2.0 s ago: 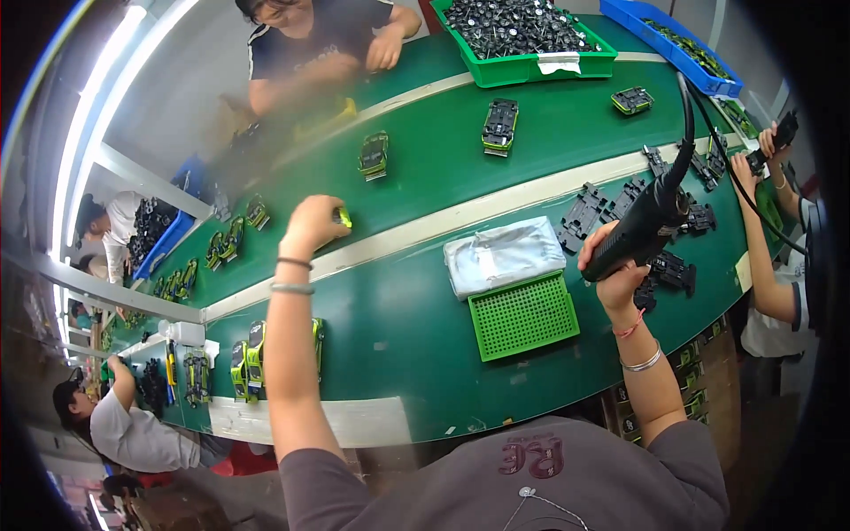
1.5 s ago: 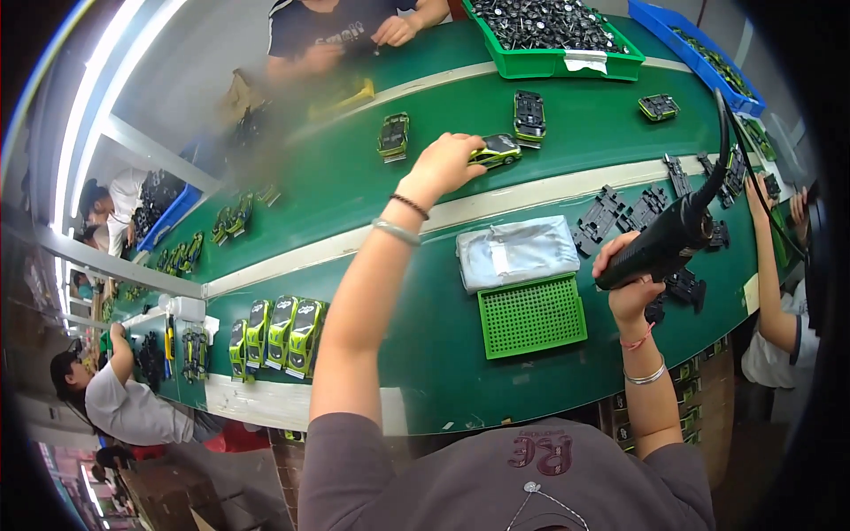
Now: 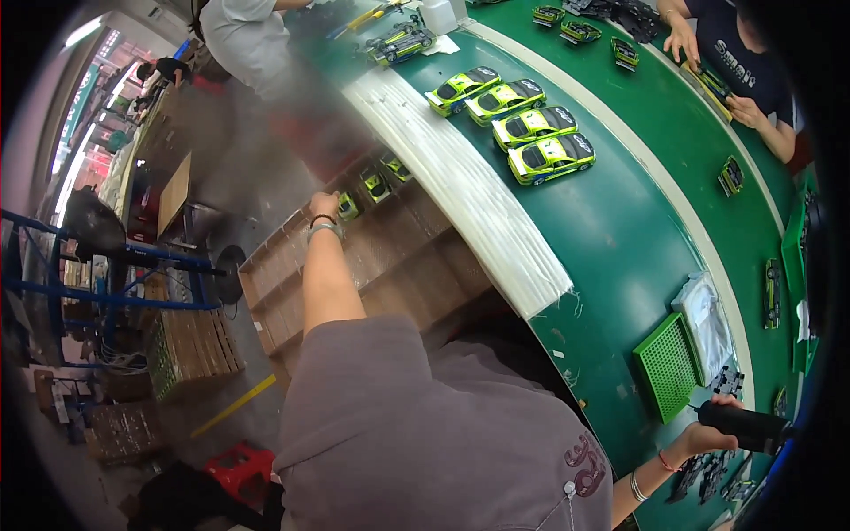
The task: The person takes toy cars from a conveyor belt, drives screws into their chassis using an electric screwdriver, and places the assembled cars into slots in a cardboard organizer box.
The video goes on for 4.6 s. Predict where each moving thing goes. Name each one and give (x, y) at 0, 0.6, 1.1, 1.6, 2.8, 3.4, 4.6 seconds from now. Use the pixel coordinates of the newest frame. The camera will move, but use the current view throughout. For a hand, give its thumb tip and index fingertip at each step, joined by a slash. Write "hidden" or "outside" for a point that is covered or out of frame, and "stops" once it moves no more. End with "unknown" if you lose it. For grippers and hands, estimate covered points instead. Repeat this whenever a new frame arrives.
black electric screwdriver: (744, 425) (733, 433) (735, 436) (736, 434) (746, 396) (752, 394) (744, 434)
lime green and black toy car: (772, 293) (772, 293) (777, 310) (770, 306) (741, 348) (739, 336) (729, 327)
left hand: (339, 193)/(334, 202) (498, 10)/outside (766, 302)/(778, 299) (758, 299)/(773, 297) (714, 340)/(740, 342) (715, 330)/(740, 331) (709, 321)/(728, 316)
right hand: (733, 451)/(732, 399) (720, 451)/(718, 405) (721, 454)/(721, 401) (725, 455)/(720, 400) (742, 435)/(723, 388) (745, 428)/(725, 381) (728, 461)/(726, 400)

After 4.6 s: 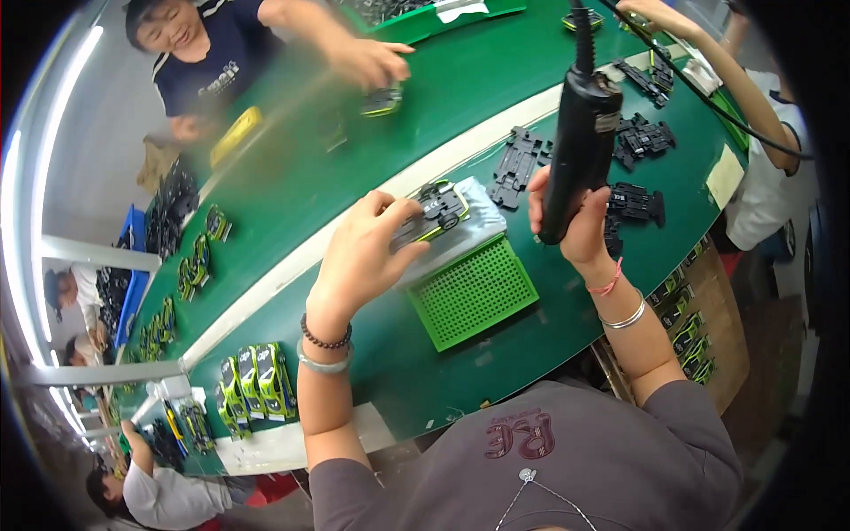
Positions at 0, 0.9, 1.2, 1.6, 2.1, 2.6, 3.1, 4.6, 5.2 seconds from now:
black electric screwdriver: (579, 153) (582, 190) (567, 193) (549, 191) (550, 113) (479, 107) (464, 129) (506, 134) (323, 179)
lime green and black toy car: (425, 216) (425, 237) (421, 240) (418, 239) (421, 241) (421, 238) (419, 242) (394, 258) (387, 264)
left hand: (418, 247)/(414, 213) (432, 260)/(432, 227) (429, 261)/(430, 228) (428, 261)/(429, 226) (431, 262)/(430, 225) (428, 262)/(428, 228) (428, 262)/(427, 228) (410, 282)/(381, 223) (412, 273)/(389, 231)
right hand: (612, 195)/(529, 191) (634, 258)/(509, 221) (614, 262)/(498, 226) (580, 267)/(483, 225) (616, 181)/(483, 141) (515, 153)/(447, 152) (508, 155)/(442, 154) (605, 206)/(409, 187) (386, 214)/(346, 215)

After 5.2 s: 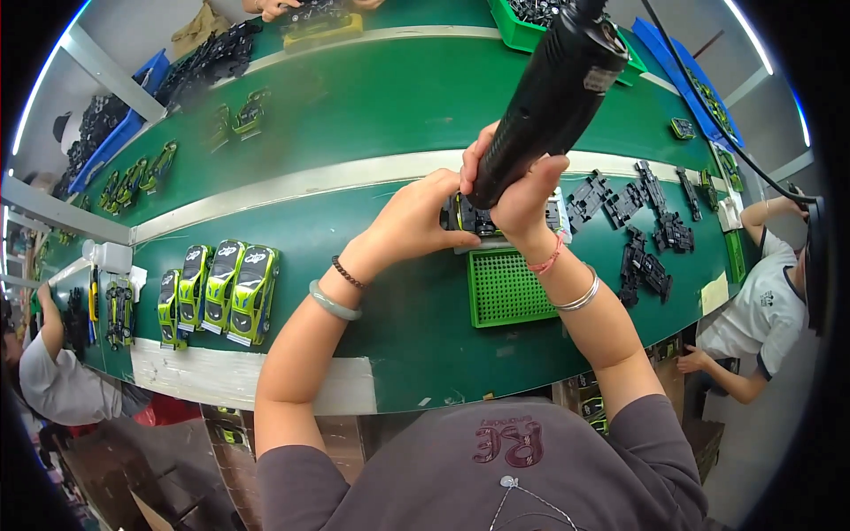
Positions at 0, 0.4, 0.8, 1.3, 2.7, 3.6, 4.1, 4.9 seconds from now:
black electric screwdriver: (547, 106) (519, 104) (604, 120) (658, 241) (593, 237) (606, 263) stops
lime green and black toy car: (494, 215) (489, 215) (488, 210) (332, 122) (334, 129) (500, 117) (452, 111) (507, 109)
left hand: (473, 240)/(474, 190) (471, 242)/(467, 194) (452, 234)/(455, 180) (342, 143)/(334, 117) (304, 117)/(339, 105) (505, 105)/(499, 83) (457, 109)/(450, 80) (526, 102)/(523, 87)
right hand: (579, 169)/(480, 150) (541, 169)/(460, 157) (628, 180)/(510, 134) (661, 289)/(610, 235) (593, 263)/(614, 262) (518, 114)/(503, 87) (622, 168)/(615, 166) (677, 267)/(664, 275)

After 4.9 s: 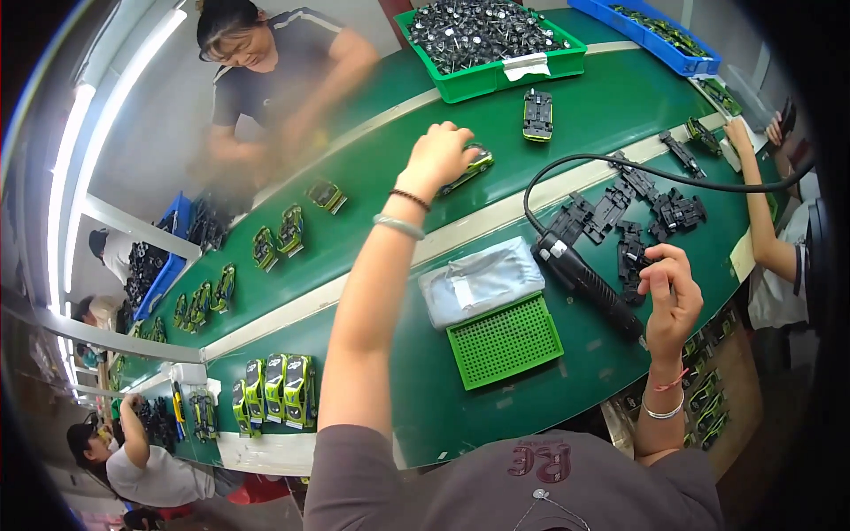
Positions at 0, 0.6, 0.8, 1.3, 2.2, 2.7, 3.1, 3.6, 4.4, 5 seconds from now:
black electric screwdriver: (588, 285) (588, 285) (588, 285) (588, 285) (578, 265) (622, 262) (634, 265) (633, 283) (618, 266) (616, 289)
lime green and black toy car: (461, 169) (245, 302) (220, 359) (298, 506) hidden hidden hidden hidden hidden hidden
lime green and black toy car: hidden hidden hidden hidden (427, 158) (430, 156) (442, 146) (454, 160) (482, 276) (484, 272)
left hand: (474, 154)/(468, 140) (250, 319)/(233, 303) (229, 377)/(211, 365) (296, 503)/(292, 511) (201, 413)/(196, 408) (416, 188)/(411, 175) (442, 163)/(431, 140) (455, 182)/(445, 155) (480, 304)/(488, 271) (476, 302)/(488, 269)
right hand: (656, 267)/(646, 280) (659, 270)/(646, 282) (645, 261)/(633, 274) (656, 228)/(643, 226) (596, 285)/(607, 252) (588, 286)/(608, 240) (597, 292)/(607, 255) (596, 334)/(596, 274) (607, 324)/(581, 261) (667, 365)/(565, 282)

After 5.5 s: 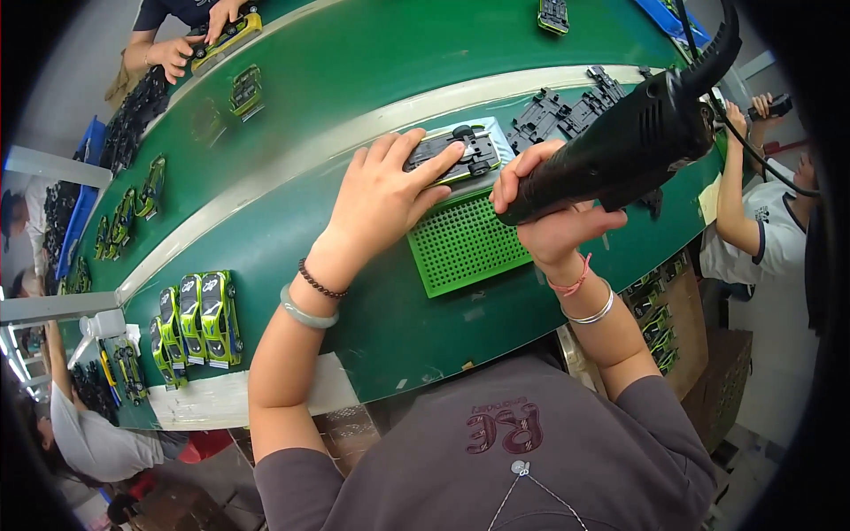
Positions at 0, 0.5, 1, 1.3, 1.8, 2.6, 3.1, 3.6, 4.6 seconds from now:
black electric screwdriver: (607, 149) (601, 143) (643, 78) (596, 52) (553, 49) (627, 160) (610, 155) (672, 146) (388, 44)
lime green and black toy car: (450, 158) (451, 157) (448, 158) (451, 158) (451, 159) (451, 157) (450, 153) (435, 162) (433, 167)
left hand: (442, 190)/(461, 148) (442, 190)/(462, 147) (441, 188)/(461, 148) (441, 192)/(463, 150) (438, 191)/(461, 151) (438, 190)/(462, 148) (436, 184)/(460, 145) (388, 220)/(369, 156) (398, 208)/(384, 162)
right hand: (646, 223)/(521, 166) (625, 222)/(510, 165) (694, 161)/(554, 70) (639, 111)/(515, 73) (594, 71)/(488, 82) (663, 232)/(546, 167) (640, 223)/(522, 168) (718, 236)/(579, 136) (412, 112)/(349, 124)

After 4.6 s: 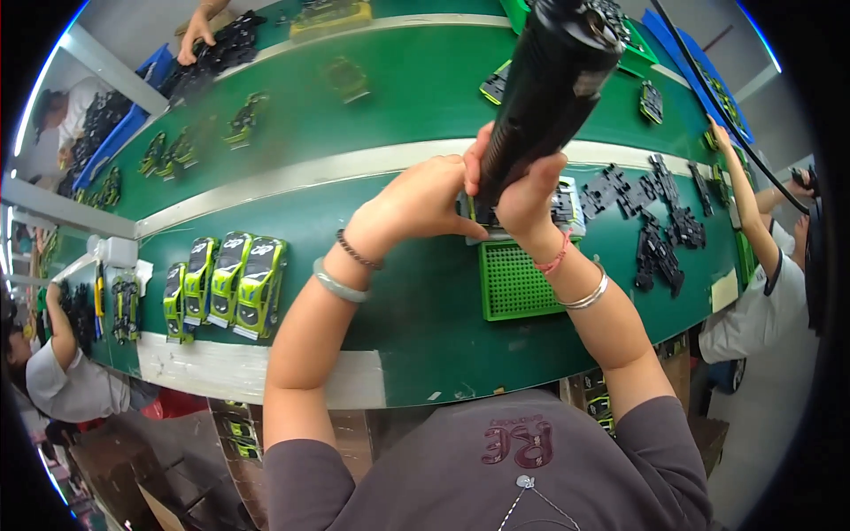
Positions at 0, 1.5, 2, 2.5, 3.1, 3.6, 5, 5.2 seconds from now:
black electric screwdriver: (547, 100) (705, 247) (698, 241) (707, 235) (711, 237) (692, 226) (677, 266) (677, 266)
lime green and black toy car: (515, 207) (457, 121) (274, 129) (434, 106) (484, 78) (372, 166) (547, 179) (531, 170)
left hand: (478, 234)/(477, 190) (461, 138)/(471, 111) (272, 118)/(274, 92) (443, 126)/(434, 106) (477, 90)/(475, 65) (340, 169)/(347, 130) (542, 157)/(546, 145) (507, 132)/(540, 146)
right hand: (567, 166)/(475, 147) (691, 290)/(639, 239) (685, 280)/(637, 232) (685, 281)/(637, 233) (672, 254)/(641, 242) (662, 249)/(630, 232) (595, 185)/(625, 137) (593, 242)/(608, 175)

